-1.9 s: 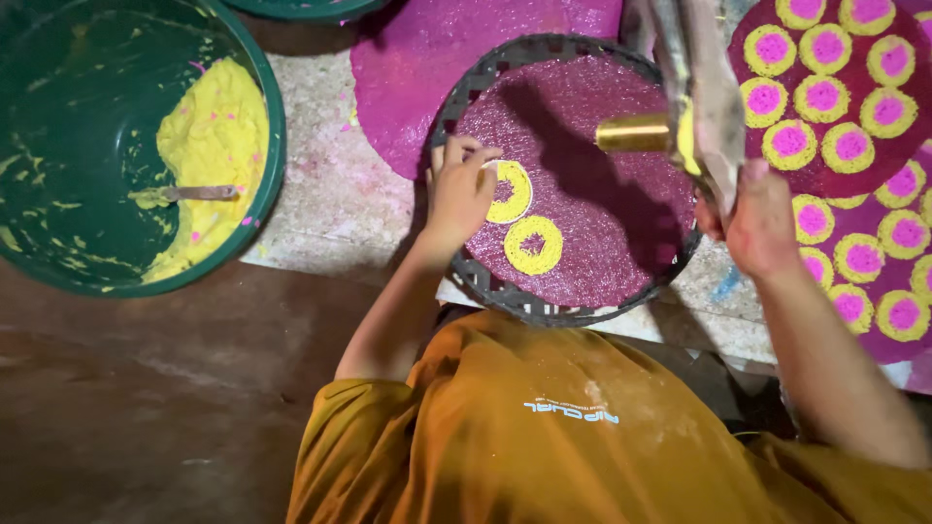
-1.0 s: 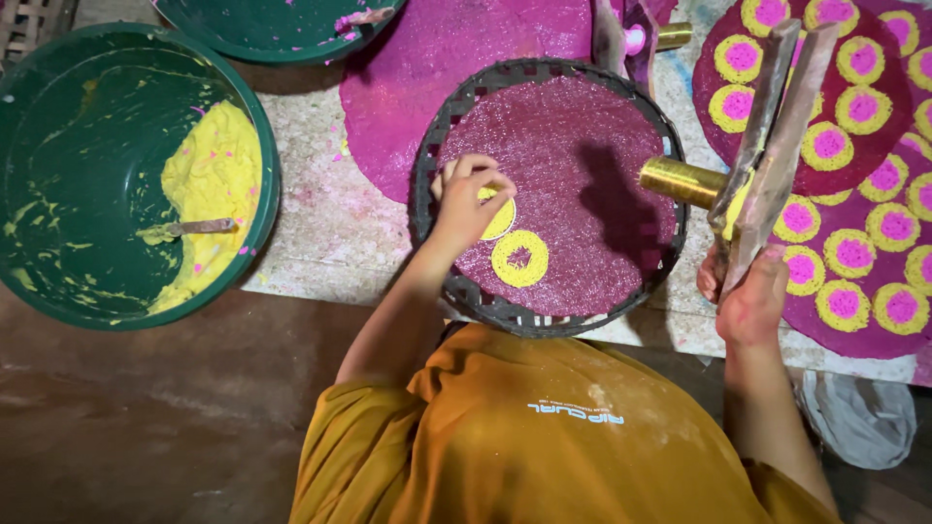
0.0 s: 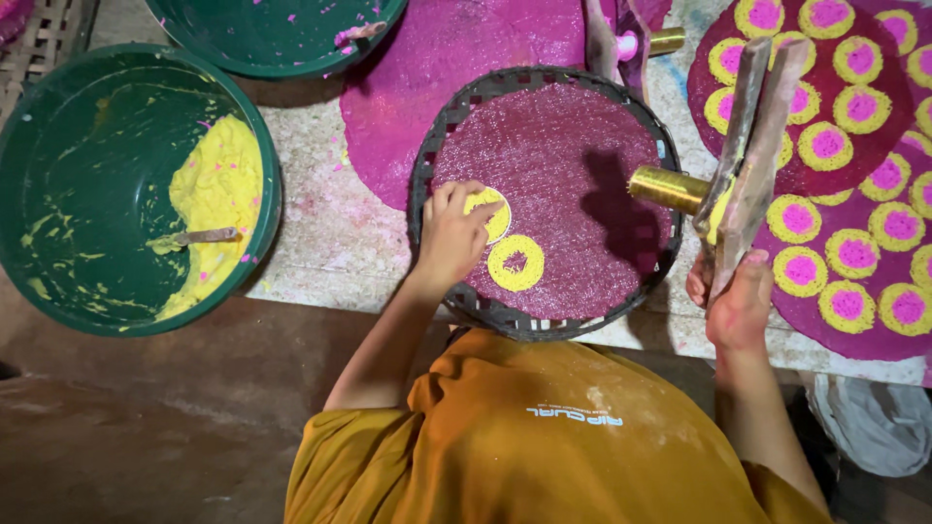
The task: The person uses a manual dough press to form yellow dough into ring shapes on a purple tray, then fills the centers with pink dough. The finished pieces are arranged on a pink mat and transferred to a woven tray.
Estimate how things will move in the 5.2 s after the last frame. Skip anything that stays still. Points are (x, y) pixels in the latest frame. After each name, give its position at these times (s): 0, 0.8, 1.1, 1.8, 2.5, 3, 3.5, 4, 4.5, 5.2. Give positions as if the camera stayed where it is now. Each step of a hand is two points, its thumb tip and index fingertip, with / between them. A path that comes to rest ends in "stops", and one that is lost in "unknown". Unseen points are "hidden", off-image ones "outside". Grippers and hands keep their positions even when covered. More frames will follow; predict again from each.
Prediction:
wooden dough press with brass barrel and yellow dough: (725, 196) (729, 192) (747, 184) (698, 228) (212, 416) outside (1, 266) (4, 262) outside (41, 186)
white ring mold: (485, 215) (485, 210) (513, 140) (522, 112) stops
wooden spatula coated in yellow dough: (200, 237) (200, 237) (200, 237) (200, 237) (200, 237) (174, 220) (149, 203) (175, 167) (167, 216) (74, 126)
left hand: (480, 226)/(501, 202) (492, 246)/(470, 162) (538, 187)/(517, 72) (685, 359)/(692, 245) (205, 400)/(232, 360) (3, 294)/(38, 253) (20, 251)/outside (27, 247)/outside (9, 247)/outside (67, 190)/outside
right hand: (769, 252)/(708, 251) (767, 251)/(706, 252) (765, 246)/(701, 251) (756, 287)/(684, 307) (181, 425)/(229, 386) (9, 21)/outside (198, 201)/(158, 186) (148, 169)/(165, 162) (173, 211)/(174, 206) (118, 112)/(100, 101)

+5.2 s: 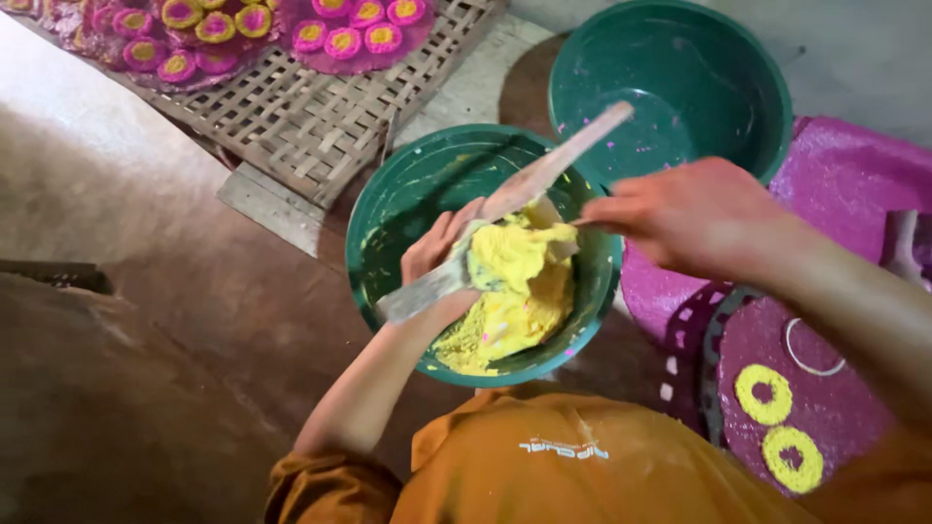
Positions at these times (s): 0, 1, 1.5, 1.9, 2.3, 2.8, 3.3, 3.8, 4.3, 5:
wooden dough press with brass barrel and yellow dough: (481, 247) (435, 218) (415, 230) (422, 231) (454, 225) (409, 202) (422, 189) (388, 165) (694, 380) (828, 471)
wooden spatula coated in yellow dough: (561, 229) (505, 220) (500, 236) (496, 250) (487, 240) (448, 188) (488, 202) (488, 289) (495, 294) (495, 294)
left hand: (493, 258)/(481, 204) (465, 231)/(452, 197) (440, 238)/(431, 200) (450, 247)/(435, 203) (467, 241)/(462, 197) (426, 207)/(395, 170) (451, 201)/(427, 163) (413, 210)/(410, 194) (684, 412)/(690, 374) (729, 420)/(750, 378)
right hand: (628, 247)/(601, 225) (591, 232)/(563, 214) (616, 252)/(578, 227) (584, 263)/(563, 242) (530, 266)/(511, 235) (504, 234)/(473, 195) (521, 240)/(511, 207) (516, 306)/(508, 264) (830, 469)/(819, 403) outside

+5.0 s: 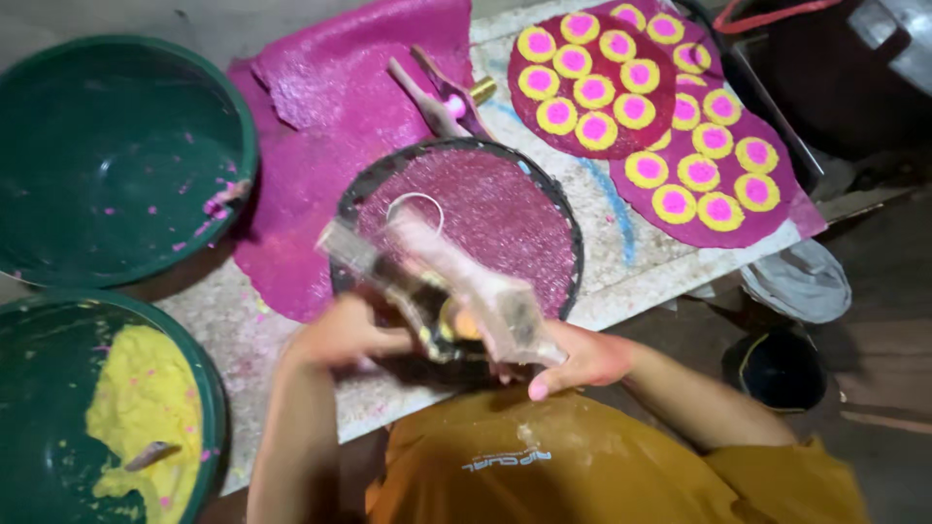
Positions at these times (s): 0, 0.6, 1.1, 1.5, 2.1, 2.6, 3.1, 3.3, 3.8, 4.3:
wooden dough press with brass barrel and yellow dough: (454, 309) (536, 255) (536, 247) (547, 233) (542, 242) (475, 279) (442, 272) (432, 271) (405, 278) (390, 267)
white ring mold: (415, 218) (415, 218) (350, 247) (148, 282) (387, 290) (385, 300) stops
round black woven tray with purple liner: (457, 255) (439, 249) (430, 249) stops
left hand: (400, 332)/(401, 275) (370, 327)/(328, 301) (352, 248)/(341, 239) (184, 280)/(180, 277) (396, 325)/(399, 317) (344, 263)/(361, 228) (317, 253)/(318, 221) (309, 245)/(315, 222) (290, 258)/(308, 250) (269, 233)/(292, 229)
right hand: (532, 399)/(489, 358) (555, 351)/(528, 290) (555, 345)/(534, 304) (551, 331)/(538, 287) (549, 335)/(535, 294) (541, 319)/(502, 328) (529, 257)/(528, 302) (497, 255)/(504, 275) (455, 273)/(484, 318) (439, 273)/(479, 302)

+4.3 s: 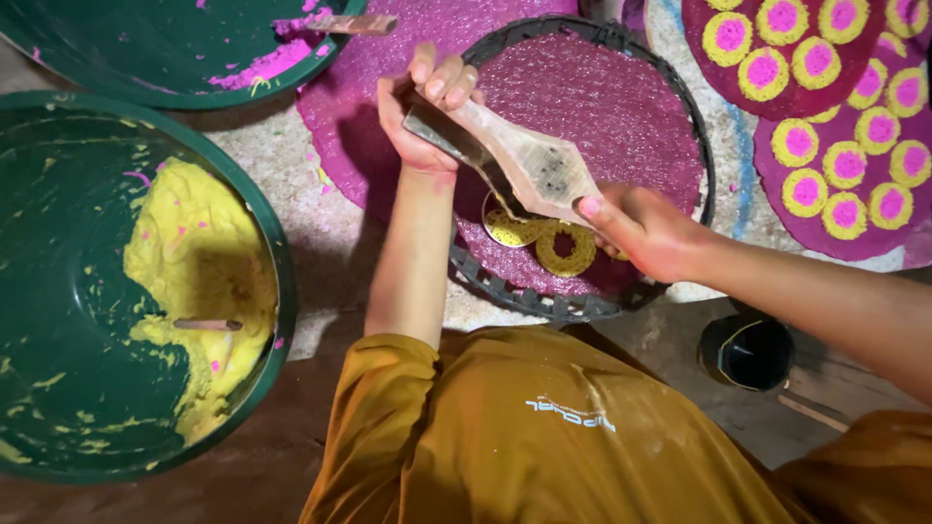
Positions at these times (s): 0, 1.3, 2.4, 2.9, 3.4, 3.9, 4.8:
wooden dough press with brass barrel and yellow dough: (524, 172) (745, 204) (572, 195) (532, 173) (515, 156) (600, 130) (678, 184)
left hand: (387, 77)/(417, 82) (439, 120)/(432, 55) (407, 81)/(485, 80) (398, 101)/(425, 115) (379, 71)/(408, 92) (483, 92)/(510, 82) (589, 243)/(626, 108)
right hand: (585, 201)/(599, 240) (823, 276)/(721, 243) (633, 203)/(614, 253) (587, 188)/(605, 231) (564, 179)/(562, 172) (672, 150)/(665, 146) (690, 283)/(675, 274)

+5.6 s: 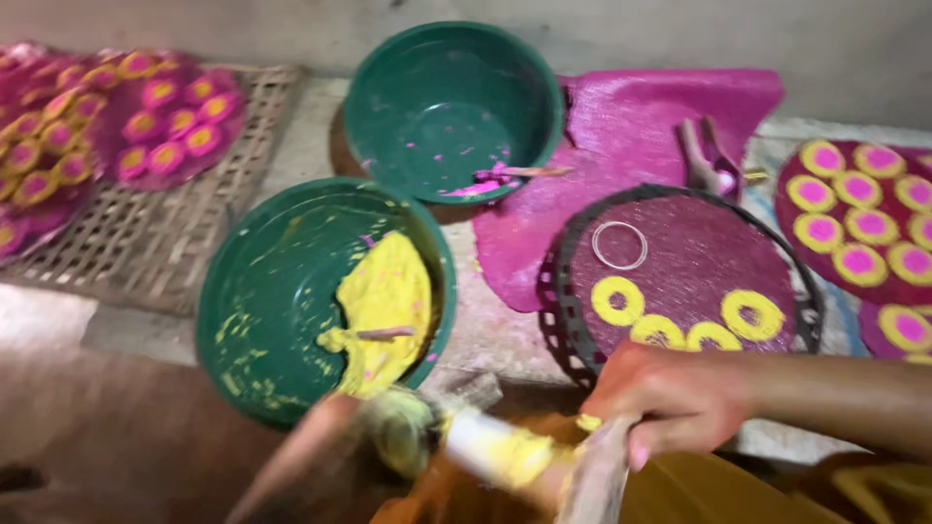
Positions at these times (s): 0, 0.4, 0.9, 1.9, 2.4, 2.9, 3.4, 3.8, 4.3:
wooden dough press with brass barrel and yellow dough: (466, 437) (287, 340) (234, 386) (312, 354) (314, 335) (292, 349) (249, 327) (246, 315) (234, 295)
wooden spatula coated in yellow dough: (371, 335) (363, 324) (354, 311) (380, 310) (349, 318) (333, 319) (298, 284) (343, 315) (339, 267)
left hand: (374, 377)/(368, 303) (297, 399)/(311, 358) (257, 357)/(210, 349) (317, 348)/(288, 308) (347, 337)/(311, 299) (318, 340)/(284, 296) (278, 310)/(243, 291) (273, 292)/(247, 275) (252, 304)/(233, 271)
right hand: (631, 472)/(629, 441) (355, 237)/(314, 212) (377, 298)/(387, 290) (453, 291)/(415, 295) (423, 308)/(403, 285) (423, 304)/(393, 288) (394, 293)/(337, 267) (387, 319)/(355, 300) (377, 285)/(346, 257)

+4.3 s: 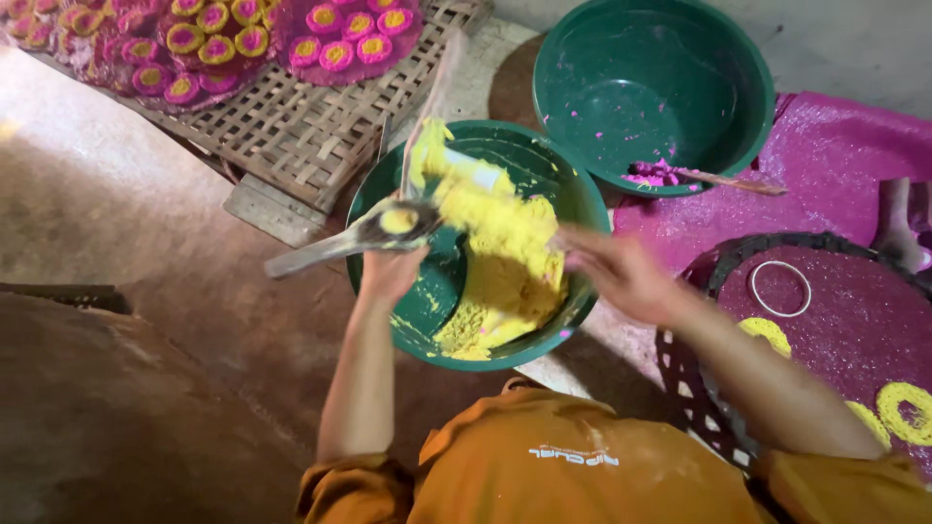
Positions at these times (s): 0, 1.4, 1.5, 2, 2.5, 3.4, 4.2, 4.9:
wooden dough press with brass barrel and yellow dough: (400, 215) (704, 416) (742, 431) (830, 414) outside (844, 418) (790, 342) (786, 326)
white ring mold: (781, 288) (781, 288) (781, 288) (781, 288) (781, 288) (736, 347) stops
round black woven tray with purple liner: (815, 364) (815, 364) (815, 364) (824, 378) (783, 383) (802, 351) stops
wooden spatula coated in yellow dough: (524, 226) (485, 298) stops
left hand: (416, 231)/(405, 193) (681, 443)/(700, 417) (737, 461)/(758, 444) (734, 351)/(772, 298) (659, 337)/(657, 313) (756, 376)/(745, 301) (705, 239)/(730, 240) (713, 229)/(730, 241)
right hand: (560, 257)/(541, 218) (780, 485)/(796, 457) (777, 482)/(793, 441) outside/(799, 470) outside/(891, 501) outside/(823, 457) (868, 391)/(810, 440) (838, 376)/(829, 426)

